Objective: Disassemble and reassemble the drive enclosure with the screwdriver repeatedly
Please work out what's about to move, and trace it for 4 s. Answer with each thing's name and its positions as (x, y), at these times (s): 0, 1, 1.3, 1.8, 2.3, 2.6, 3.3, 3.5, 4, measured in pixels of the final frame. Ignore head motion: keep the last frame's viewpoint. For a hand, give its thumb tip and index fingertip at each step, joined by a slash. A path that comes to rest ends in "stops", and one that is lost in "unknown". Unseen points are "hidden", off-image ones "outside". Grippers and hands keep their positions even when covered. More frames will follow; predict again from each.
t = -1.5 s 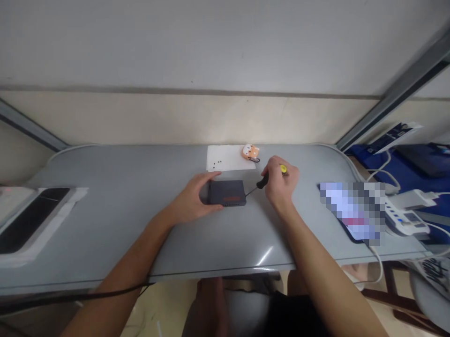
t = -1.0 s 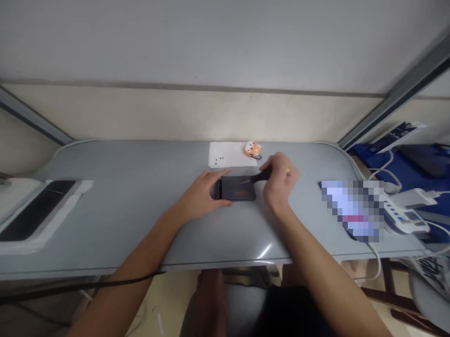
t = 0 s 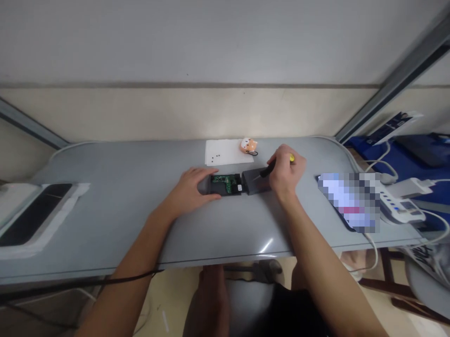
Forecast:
black and yellow screwdriver: (269, 169) (259, 172) (246, 174) (248, 173) (253, 167) (247, 168) (249, 166) (250, 165) (271, 156)
dark gray enclosure cover with red lettering: (259, 181) (267, 176) stops
left hand: (218, 195)/(218, 173) (217, 197)/(220, 172) (218, 197)/(222, 174) (219, 197)/(222, 184) (215, 185)/(216, 188) (208, 178)/(209, 178) (216, 184)/(216, 183) (216, 184)/(216, 183) (232, 153)/(231, 153)
right hand: (280, 153)/(272, 167) (271, 154)/(262, 170) (250, 156)/(244, 175) (255, 154)/(248, 171) (265, 149)/(254, 163) (254, 149)/(248, 164) (260, 147)/(250, 162) (260, 148)/(251, 162) (290, 147)/(273, 153)

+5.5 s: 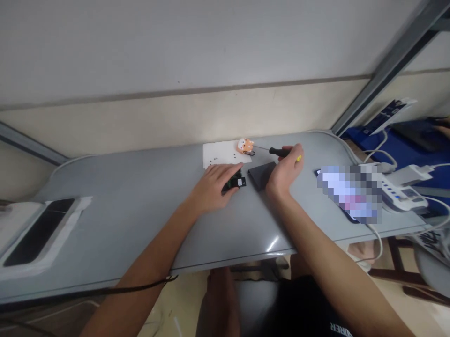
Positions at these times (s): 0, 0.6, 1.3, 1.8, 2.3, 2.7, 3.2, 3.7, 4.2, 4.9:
black and yellow screwdriver: (278, 153) (278, 152) (271, 153) (266, 154) (268, 155) (267, 154) (266, 154) (264, 155) stops
flat dark enclosure base plate: (226, 183) (217, 182) stops
green circuit board: (234, 181) (246, 202) (241, 202) stops
left hand: (236, 186)/(244, 165) (252, 209)/(255, 193) (212, 177)/(214, 178) (206, 180)/(208, 182) stops

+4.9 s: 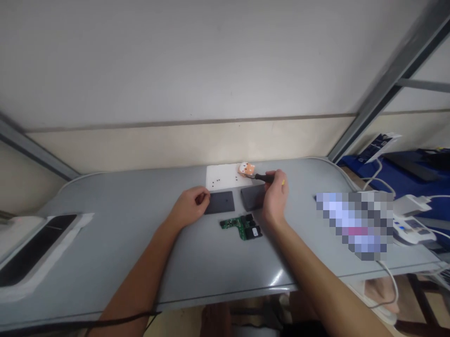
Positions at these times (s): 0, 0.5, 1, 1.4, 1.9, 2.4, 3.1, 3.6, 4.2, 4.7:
black and yellow screwdriver: (263, 178) (264, 178) (259, 178) (259, 177) (257, 178) (270, 177) (268, 224) (243, 197) (243, 200) (247, 189)
green circuit board: (242, 226) (242, 226) (242, 226) (242, 226) (242, 226) (242, 226) (241, 229) (227, 199) stops
left hand: (207, 198)/(209, 201) (208, 198)/(209, 202) (209, 198)/(210, 201) (210, 196)/(211, 199) (211, 197)/(213, 199) (206, 189)/(211, 188) (205, 195)/(207, 198) (205, 195)/(207, 196) (208, 193)/(212, 190) (208, 193)/(212, 187)
right hand: (280, 171)/(267, 175) (279, 171)/(268, 176) (275, 171)/(263, 176) (276, 169)/(262, 175) (273, 168)/(260, 175) (269, 179)/(266, 183) (249, 248)/(244, 233) (228, 209)/(228, 202) (226, 210)/(227, 202) (233, 194)/(229, 189)

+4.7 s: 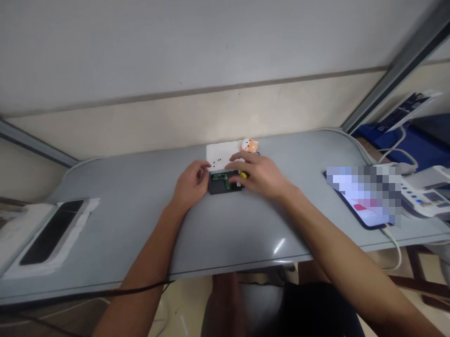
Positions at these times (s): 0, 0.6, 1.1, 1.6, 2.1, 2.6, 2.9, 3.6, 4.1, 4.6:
black and yellow screwdriver: (249, 168) (264, 150) (261, 152) (261, 150) (265, 151) (265, 153) (258, 159) (254, 160) (250, 155) (250, 154)
left hand: (207, 174)/(211, 168) (234, 188)/(232, 168) (234, 189)/(234, 172) (235, 190)/(234, 171) (235, 190)/(235, 173) (231, 183)/(231, 171) (224, 174)/(225, 172) (221, 174)/(222, 176) (224, 176)/(225, 179) (235, 188)/(234, 170)
right hand: (234, 175)/(229, 169) (280, 129)/(265, 149) (271, 133)/(261, 152) (275, 130)/(261, 149) (280, 132)/(266, 147) (277, 132)/(265, 149) (270, 131)/(259, 154) (262, 132)/(254, 156) (251, 140)/(254, 142) (256, 141)/(251, 131)

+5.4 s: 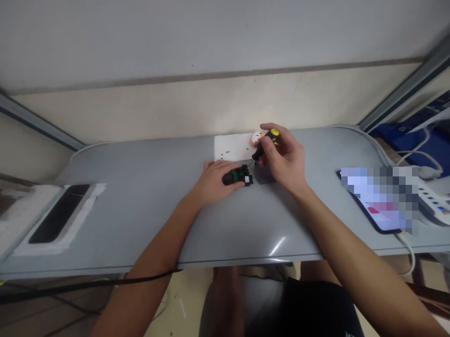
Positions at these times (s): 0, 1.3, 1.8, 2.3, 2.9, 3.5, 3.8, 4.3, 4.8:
black and yellow screwdriver: (261, 151) (257, 154) (248, 152) (257, 150) (261, 151) (257, 152) stops
right hand: (263, 139)/(260, 128) (255, 146)/(254, 136) (239, 144)/(241, 139) (248, 135)/(250, 137) (260, 125)/(259, 133) (265, 125)/(261, 132) (268, 125)/(263, 132) (267, 124)/(262, 132) (272, 123)/(258, 130)

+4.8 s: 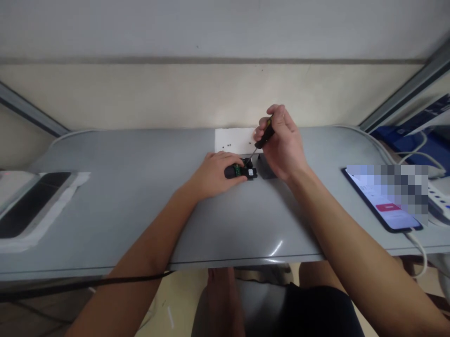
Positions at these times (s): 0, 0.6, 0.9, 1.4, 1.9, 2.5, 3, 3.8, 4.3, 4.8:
left hand: (246, 177)/(244, 169) (236, 169)/(244, 157) (222, 161)/(228, 162) (240, 165)/(244, 153) (246, 177)/(247, 154) (248, 177)/(248, 154) (247, 177)/(248, 155) (246, 178)/(249, 160) (240, 178)/(252, 168) (238, 173)/(249, 171)
right hand: (287, 100)/(267, 115) (277, 103)/(266, 114) (277, 104)/(265, 114) (274, 106)/(263, 113) (279, 107)/(260, 111) (274, 106)/(258, 111) (273, 107)/(258, 114) (290, 97)/(261, 112) (280, 100)/(259, 127) (285, 100)/(265, 133)

